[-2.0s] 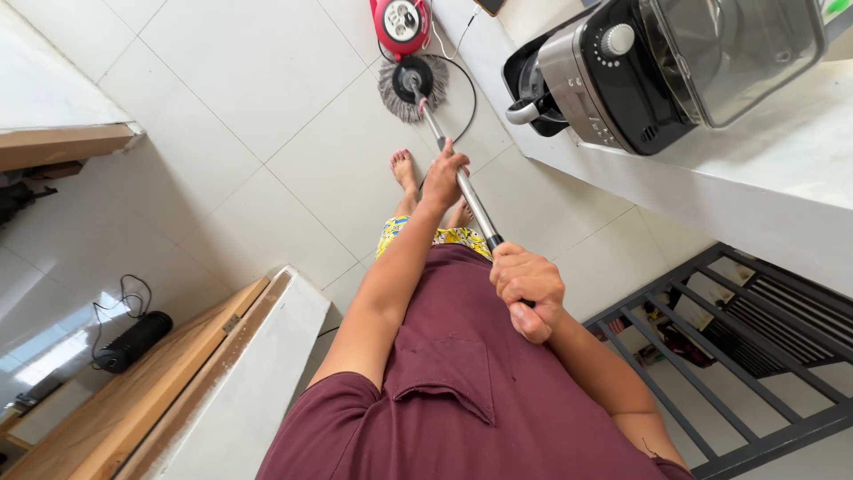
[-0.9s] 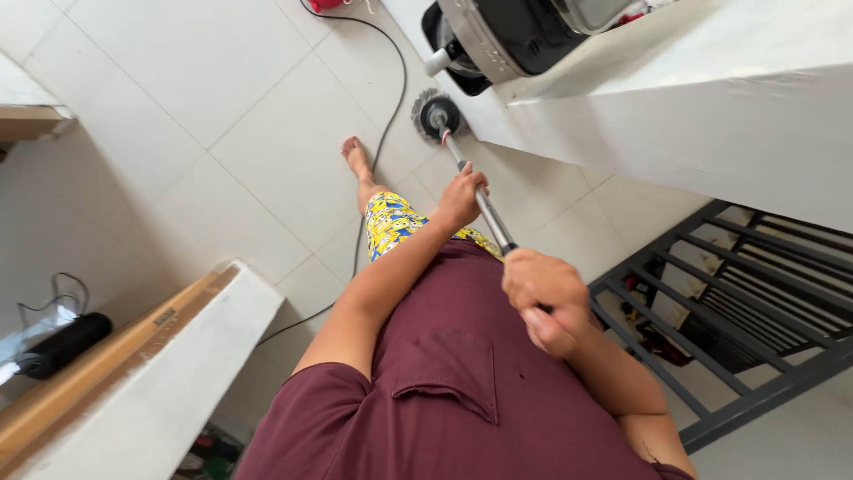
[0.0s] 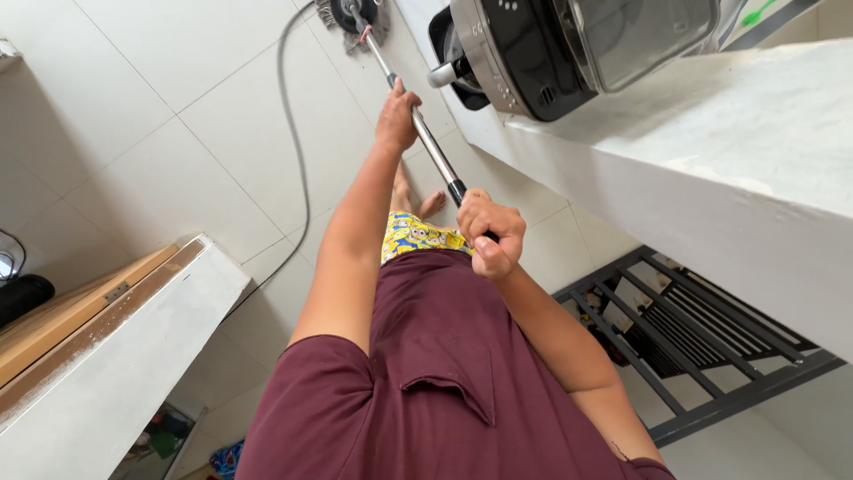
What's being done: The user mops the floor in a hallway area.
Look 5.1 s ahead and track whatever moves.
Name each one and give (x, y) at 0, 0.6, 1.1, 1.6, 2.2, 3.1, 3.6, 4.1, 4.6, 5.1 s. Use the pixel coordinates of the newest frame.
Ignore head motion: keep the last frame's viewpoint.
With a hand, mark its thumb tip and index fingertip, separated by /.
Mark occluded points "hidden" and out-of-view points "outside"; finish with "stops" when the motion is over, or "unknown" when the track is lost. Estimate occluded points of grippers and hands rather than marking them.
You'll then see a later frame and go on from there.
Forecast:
spin mop with metal handle and round grey head: (393, 80) (466, 210) (388, 149) (406, 177) (432, 126) (484, 245) (453, 240) (401, 256) (482, 328) (356, 218)
left hand: (417, 117)/(420, 106) (490, 216)/(485, 210) (424, 170)/(402, 141) (452, 184)/(417, 163) (473, 143)/(456, 121) (516, 232)/(507, 235) (470, 225)/(463, 212) outside (524, 303)/(511, 284) (421, 203)/(403, 194)
right hand: (478, 245)/(481, 243) (597, 366)/(604, 359) (480, 269)/(486, 270) (511, 309)/(516, 309) (524, 279)/(532, 276) (584, 382)/(593, 379) (553, 362)/(557, 352) (497, 297)/(507, 295) (620, 409)/(625, 395) (470, 295)/(475, 289)

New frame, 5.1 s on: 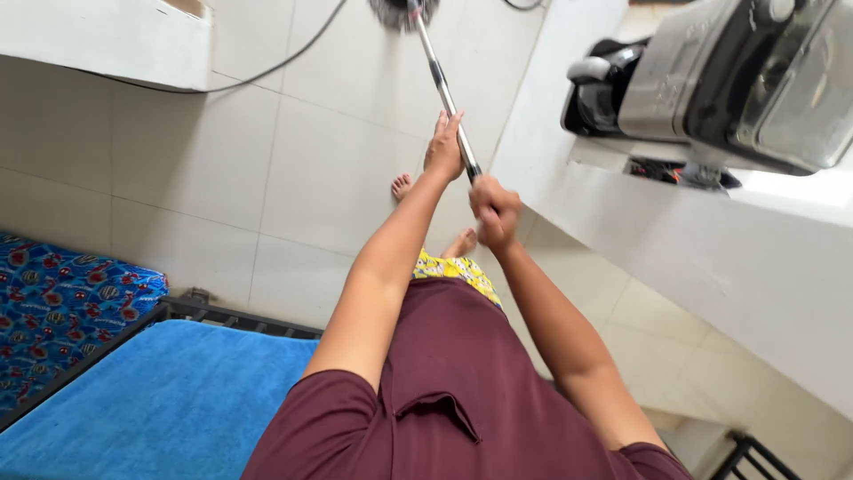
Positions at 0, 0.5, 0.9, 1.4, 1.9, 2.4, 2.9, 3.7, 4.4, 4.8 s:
spin mop with metal handle and round grey head: (437, 73) (427, 140) (425, 224) (312, 62) (395, 206) (335, 176) (259, 91) (431, 105) (395, 246) (357, 281)
left hand: (468, 139)/(463, 118) (469, 171)/(459, 175) (458, 235)/(455, 236) (373, 145)/(348, 102) (443, 207)/(428, 196) (387, 188)/(370, 171) (334, 107)/(310, 95) (479, 148)/(471, 134) (434, 238)/(430, 233) (398, 272)/(390, 269)
right hand: (484, 210)/(488, 213) (483, 273)/(490, 278) (498, 383)/(500, 377) (373, 171)/(378, 176) (498, 338)/(509, 332) (432, 272)/(440, 275) (343, 177)/(346, 176) (424, 221)/(431, 225) (482, 378)/(486, 372) (428, 416)/(431, 412)

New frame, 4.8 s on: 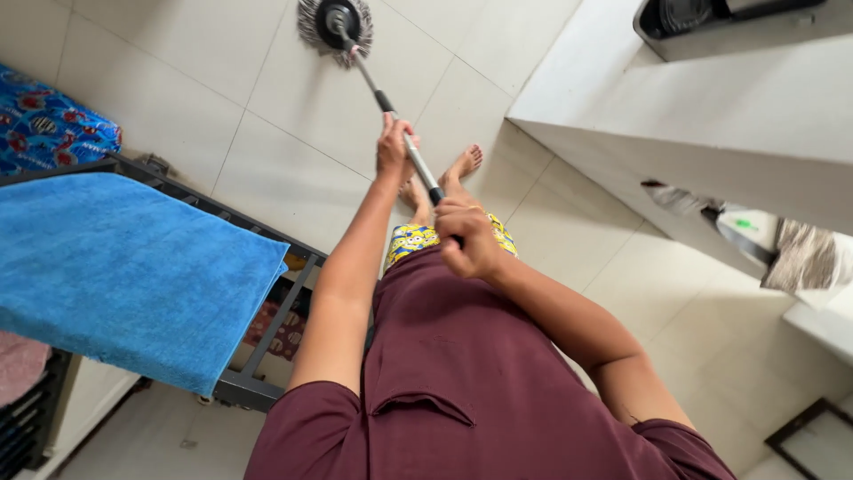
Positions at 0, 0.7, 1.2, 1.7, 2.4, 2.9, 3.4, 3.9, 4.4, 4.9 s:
spin mop with metal handle and round grey head: (384, 103) (494, 167) (433, 165) (338, 9) (436, 153) (311, 37) (381, 89) (566, 209) (436, 181) (269, 85)
left hand: (416, 139)/(408, 133) (512, 207)/(507, 195) (461, 194)/(454, 185) (391, 78)/(380, 50) (498, 170)/(491, 180) (391, 89)/(365, 61) (445, 118)/(431, 104) (593, 215)/(576, 224) (481, 179)/(473, 180) (388, 183)/(360, 163)
right hand: (449, 249)/(452, 246) (525, 315)/(534, 319) (450, 324)/(458, 320) (402, 126)/(406, 135) (547, 266)/(552, 265) (397, 112)/(404, 122) (470, 176)/(474, 182) (654, 339)/(654, 336) (545, 293)/(549, 287) (363, 133)/(367, 146)

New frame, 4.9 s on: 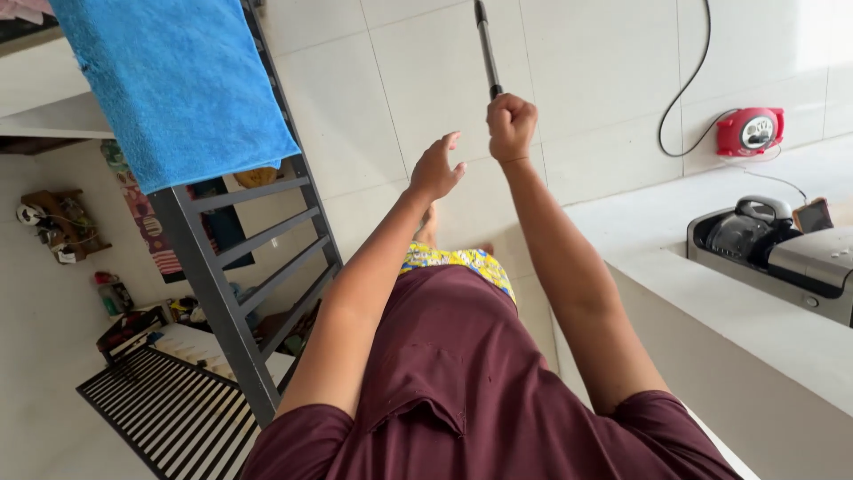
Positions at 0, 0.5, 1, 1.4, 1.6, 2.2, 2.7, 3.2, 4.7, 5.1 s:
spin mop with metal handle and round grey head: (481, 13) (520, 205) (493, 142) (456, 0) (473, 69) (533, 262) (420, 64) (416, 123) (331, 88) (394, 271)
left hand: (464, 166)/(458, 133) (554, 244)/(547, 235) (500, 181)/(502, 166) (471, 145)/(460, 105) (479, 176)/(466, 139) (568, 296)/(552, 302) (448, 165)/(440, 129) (452, 179)/(446, 159) (387, 226)/(371, 203) (443, 284)/(407, 263)
right hand: (501, 110)/(494, 121) (604, 351)/(609, 356) (539, 260)/(540, 272) (473, 87)/(473, 99) (498, 162)/(499, 172) (625, 409)/(630, 409) (448, 159)/(453, 169) (446, 206)/(449, 219) (365, 150)/(372, 164) (436, 382)/(446, 384)

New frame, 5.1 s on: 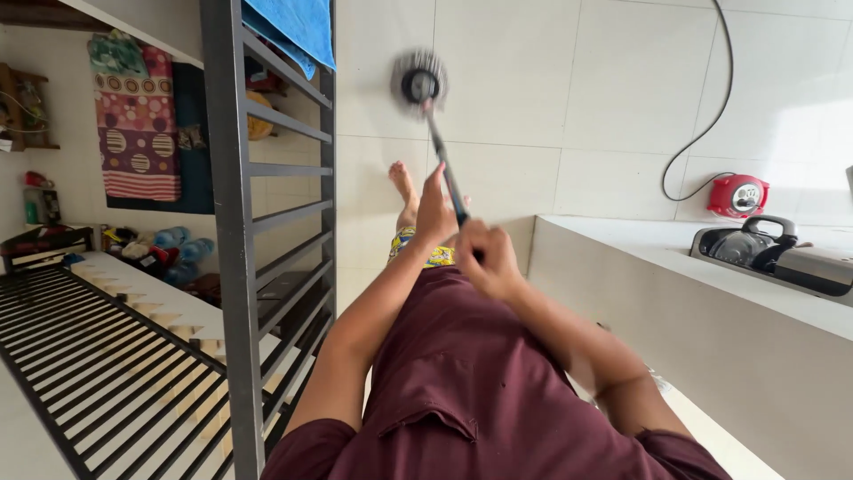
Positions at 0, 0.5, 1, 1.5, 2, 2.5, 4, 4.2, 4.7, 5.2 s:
spin mop with metal handle and round grey head: (439, 147) (413, 147) outside outside (379, 255) (360, 221) (314, 91) (290, 206) (320, 239) (302, 150)
left hand: (468, 196)/(441, 161) (447, 197)/(446, 192) (394, 58)/(383, 36) (380, 153)/(366, 132) (418, 239)/(384, 230) (389, 212)/(370, 207) (374, 121)/(370, 122) (350, 226)/(345, 228) (365, 256)/(359, 246) (353, 188)/(343, 172)
right hand: (460, 252)/(469, 259) (454, 269)/(464, 264) (366, 39)/(371, 52) (366, 76)/(388, 93) (400, 343)/(429, 342) (378, 306)/(405, 303) (346, 197)/(366, 199) (312, 348)/(327, 332) (362, 388)/(363, 377) (315, 293)/(315, 282)

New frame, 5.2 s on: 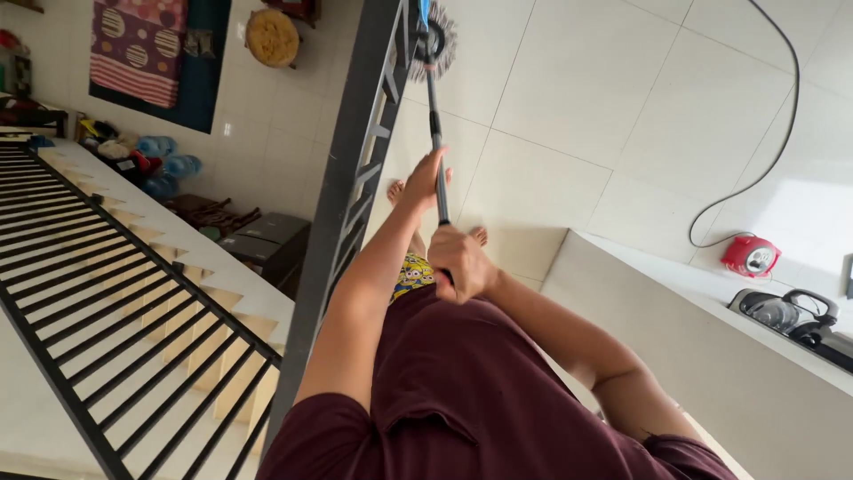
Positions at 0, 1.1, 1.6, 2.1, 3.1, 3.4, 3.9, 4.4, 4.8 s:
spin mop with metal handle and round grey head: (435, 124) (470, 177) (493, 262) (530, 115) (550, 323) (589, 218) (600, 333) (572, 417) (618, 319)
left hand: (449, 170)/(445, 151) (457, 233)/(445, 214) (487, 268)/(479, 249) (462, 234)/(459, 203) (522, 318)/(531, 318) (541, 255)/(552, 234) (547, 313)/(561, 290) (549, 389)/(543, 382) (567, 336)/(583, 313)
right hand: (442, 282)/(447, 272) (468, 323)/(470, 323) (505, 418)/(512, 417) (487, 192)/(487, 195) (530, 472)/(536, 470) (554, 312)/(552, 312) (561, 411)/(560, 413) outside (584, 415)/(587, 425)

